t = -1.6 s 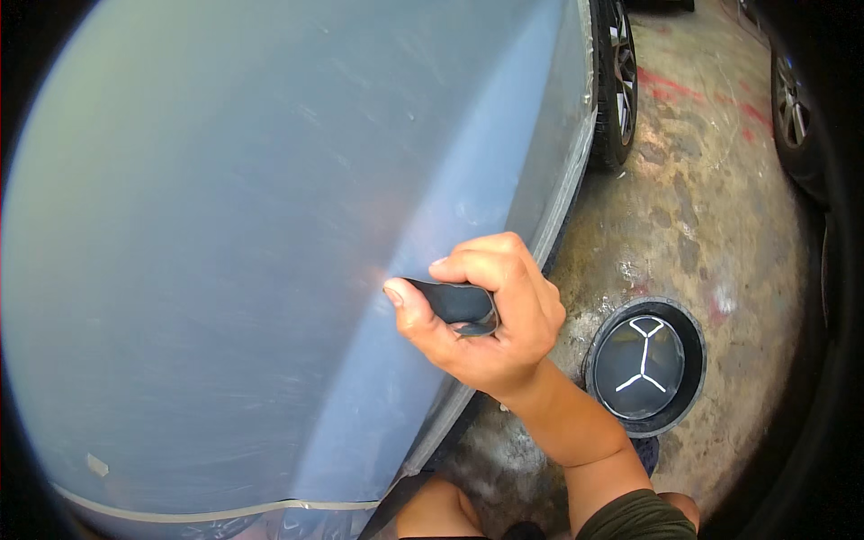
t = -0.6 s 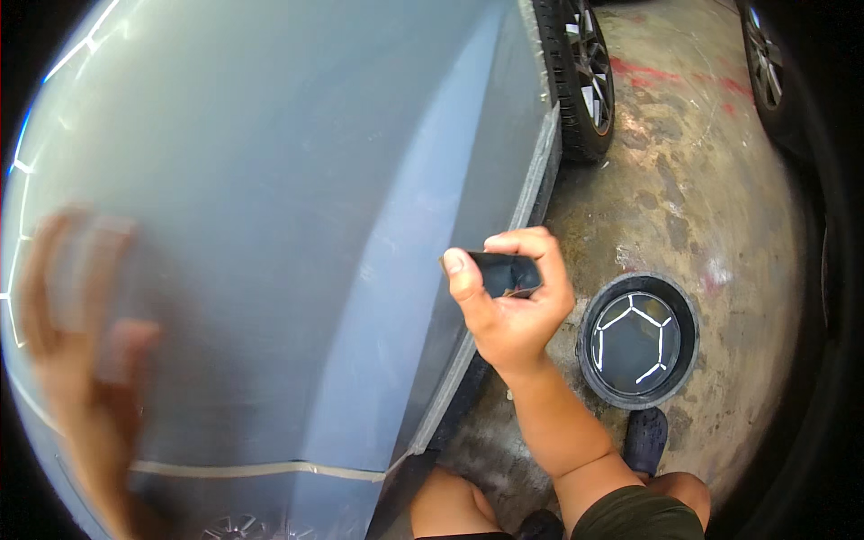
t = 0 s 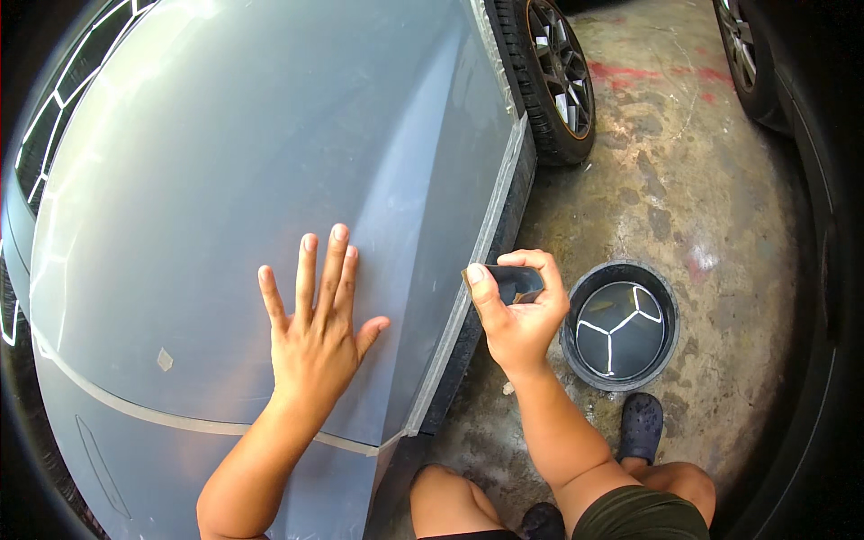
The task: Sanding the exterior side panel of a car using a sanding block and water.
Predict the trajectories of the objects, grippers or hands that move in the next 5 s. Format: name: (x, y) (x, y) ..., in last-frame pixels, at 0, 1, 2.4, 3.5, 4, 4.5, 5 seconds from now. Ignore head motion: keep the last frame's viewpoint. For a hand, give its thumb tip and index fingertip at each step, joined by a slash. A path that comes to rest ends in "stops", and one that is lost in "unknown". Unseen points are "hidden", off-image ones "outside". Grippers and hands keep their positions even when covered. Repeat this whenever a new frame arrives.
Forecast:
dark blue-gray sandpaper: (513, 282) (408, 259) (462, 245) (504, 252) (484, 254) (492, 263) (500, 248)
left hand: (380, 318)/(354, 246) (350, 386)/(327, 324) (418, 280)/(372, 203) (419, 272)/(381, 193) (398, 334)/(365, 253) (402, 326)/(365, 243) (402, 310)/(368, 225)
right hand: (473, 266)/(500, 260) (379, 247)/(403, 237) (424, 231)/(449, 225) (469, 240)/(490, 238) (451, 241)/(471, 239) (462, 252)/(480, 249) (467, 237)/(485, 233)

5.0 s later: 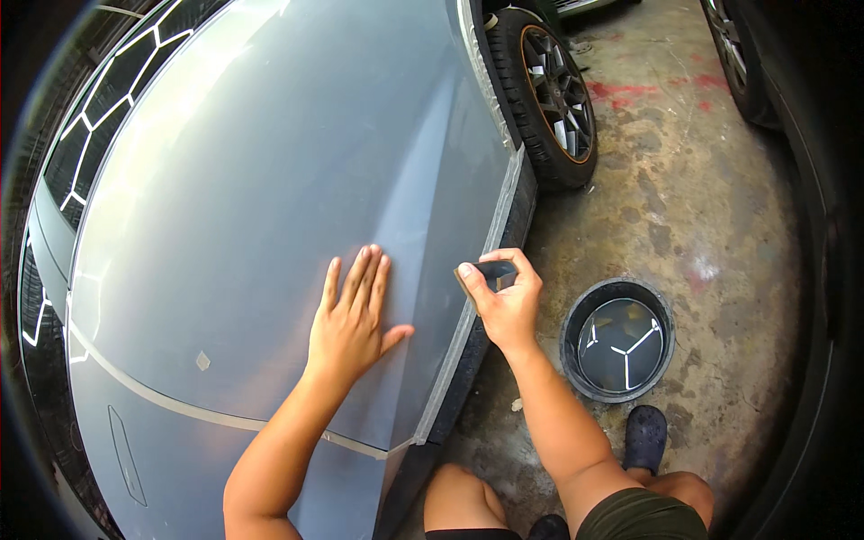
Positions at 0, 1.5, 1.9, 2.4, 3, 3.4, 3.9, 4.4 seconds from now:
dark blue-gray sandpaper: (494, 273) (401, 261) (402, 258) (410, 249) (474, 284) (510, 297) (636, 299) (653, 352)
left hand: (411, 328)/(381, 255) (352, 359)/(333, 344) (352, 357)/(332, 343) (357, 364)/(336, 342) (407, 292)/(380, 236) (396, 328)/(367, 273) (439, 423)/(410, 378) (483, 499)/(480, 475)
right hand: (465, 264)/(481, 260) (377, 263)/(395, 257) (380, 262)/(395, 254) (390, 247)/(406, 241) (443, 279)/(462, 275) (480, 287)/(498, 286) (641, 292)/(641, 277) (632, 340)/(627, 335)

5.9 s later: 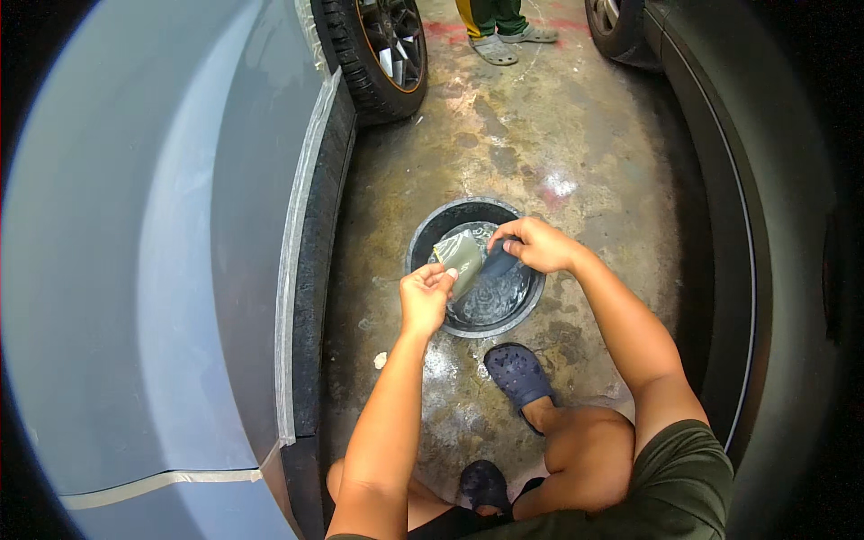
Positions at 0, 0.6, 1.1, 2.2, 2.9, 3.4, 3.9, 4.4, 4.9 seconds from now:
dark blue-gray sandpaper: (499, 263) (496, 289) (511, 281) (540, 252) (531, 266) (545, 262) (540, 259) (531, 246) (521, 276)
green sandpaper with yellow backing: (459, 261) (456, 267) (457, 260) (489, 242) (489, 242) (489, 242) (489, 242) (489, 242) hidden
green sandpaper with yellow backing: hidden hidden hidden hidden hidden hidden hidden (479, 320) (463, 275)
left hand: (455, 269)/(450, 266) (450, 270)/(447, 259) (440, 265)/(442, 267) (462, 298)/(451, 255) (457, 251)/(448, 255) (465, 252)/(457, 251) (483, 318)/(476, 310) (474, 332)/(475, 323) (442, 264)/(438, 256)
right hand: (507, 248)/(492, 248) (456, 258)/(463, 268) (469, 247)/(473, 259) (522, 201)/(520, 215) (508, 217)/(510, 231) (527, 211)/(527, 229) (525, 208)/(520, 222) (515, 189)/(510, 210) (479, 257)/(473, 242)

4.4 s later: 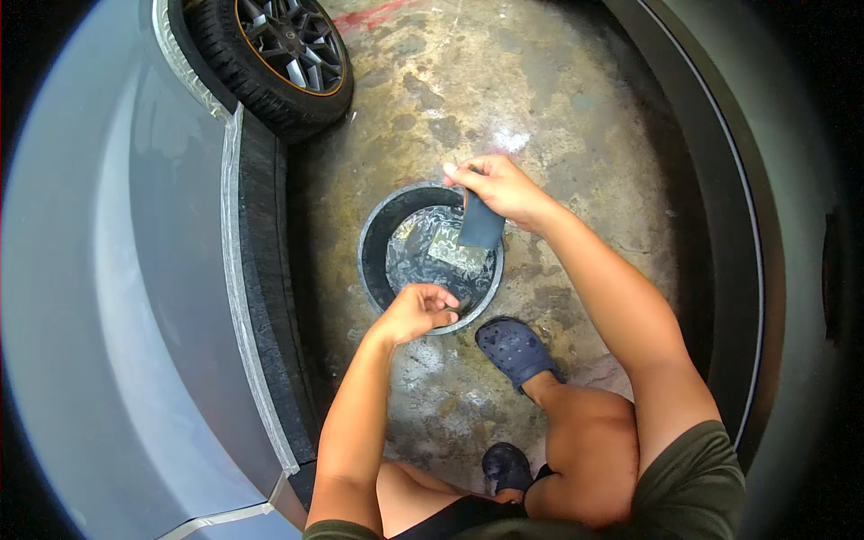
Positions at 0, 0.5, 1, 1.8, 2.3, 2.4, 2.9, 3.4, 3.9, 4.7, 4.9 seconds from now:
dark blue-gray sandpaper: (479, 223) (478, 257) (430, 259) (401, 374) (456, 382) (456, 382) (455, 387) stops
green sandpaper with yellow backing: (455, 309) (418, 272) (412, 288) (272, 298) (120, 295) (118, 298) (129, 289) (132, 321) (132, 307) stops
left hand: (452, 323)/(452, 313) (394, 267)/(391, 257) (381, 274)/(395, 265) (392, 362)/(373, 344) (457, 373)/(452, 361) (456, 374)/(451, 362) (455, 380)/(451, 368) stops
right hand: (442, 167)/(447, 191) (426, 251)/(419, 235) (408, 237)/(399, 225) (279, 297)/(272, 285) (116, 323)/(120, 304) (114, 324)/(119, 304) (115, 313)/(131, 297) (119, 329)/(123, 317) (118, 317)/(128, 303) (118, 316)/(133, 307) (118, 321)/(133, 311)

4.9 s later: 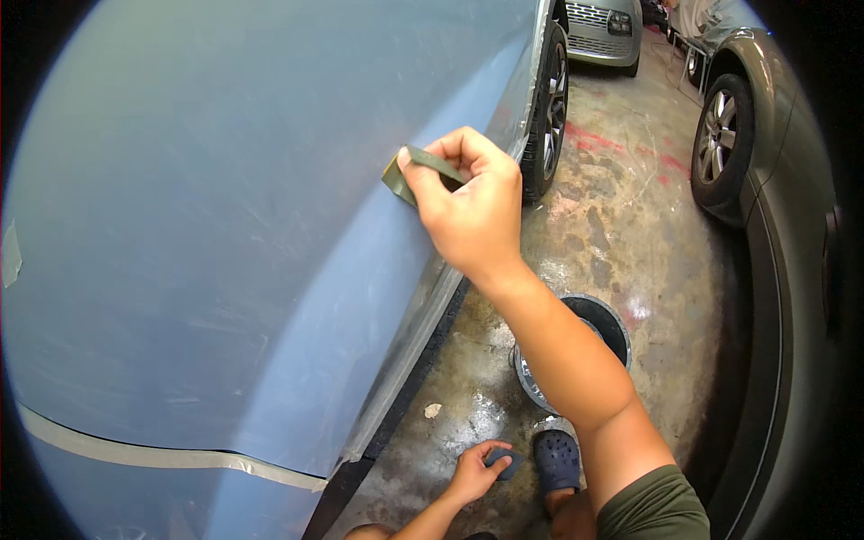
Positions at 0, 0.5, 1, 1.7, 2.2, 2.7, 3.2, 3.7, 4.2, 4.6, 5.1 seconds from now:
green sandpaper with yellow backing: (420, 174) (420, 168) (426, 189) (565, 328) (552, 329) (563, 325) (549, 292) (430, 171) (430, 171) (440, 150) (445, 154)
left hand: (509, 459)/(509, 447) (508, 458)/(507, 447) (506, 456)/(503, 447) (510, 448)/(504, 437) (498, 447)/(493, 436) (504, 446)/(499, 435) (501, 448)/(498, 439) (497, 455)/(493, 445) stops
right hand: (394, 165)/(415, 179) (400, 155)/(420, 170) (415, 168)/(436, 182) (564, 328)/(567, 320) (559, 337)/(561, 332) (572, 329)/(578, 323) (553, 298)/(555, 288) (400, 180)/(420, 157) (389, 168)/(410, 161) (396, 162)/(416, 163) (406, 159)/(425, 166)

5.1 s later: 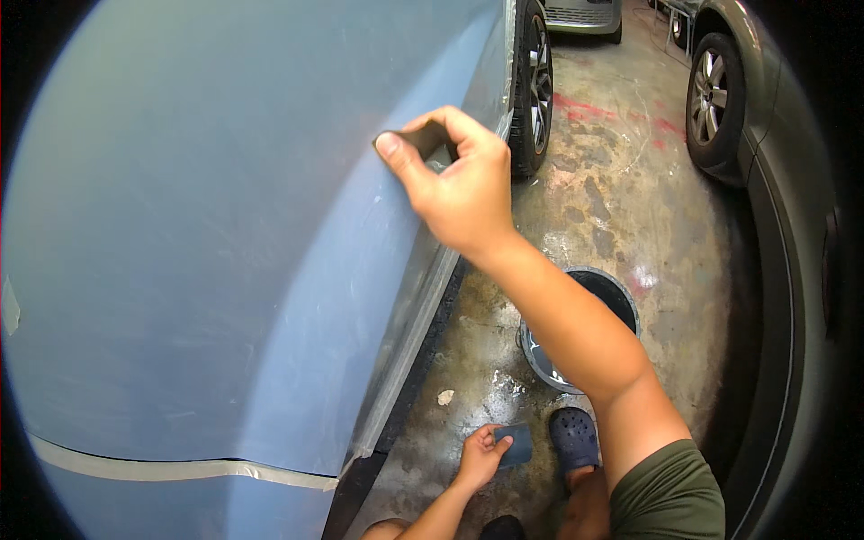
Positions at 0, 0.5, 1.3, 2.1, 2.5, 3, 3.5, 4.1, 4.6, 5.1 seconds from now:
dark blue-gray sandpaper: (512, 444) (517, 446) (506, 349) (553, 293) (538, 314) (455, 144) (397, 283) (378, 367) (425, 270) (406, 252)
left hand: (510, 440)/(506, 430) (515, 438)/(511, 430) (478, 358)/(460, 332) (349, 401)/(323, 322) (370, 346)/(399, 262) (322, 464)/(344, 400) (327, 459)/(339, 405) (353, 488)/(322, 504) (438, 532)/(435, 515) (502, 463)/(484, 454)
right hand: (380, 151)/(401, 156) (374, 148)/(399, 152) (501, 369)/(493, 339) (563, 316)/(552, 285) (537, 314)/(530, 305) (436, 162)/(447, 135) (362, 367)/(387, 295) (352, 449)/(363, 375) (394, 336)/(428, 261) (382, 346)/(378, 273)

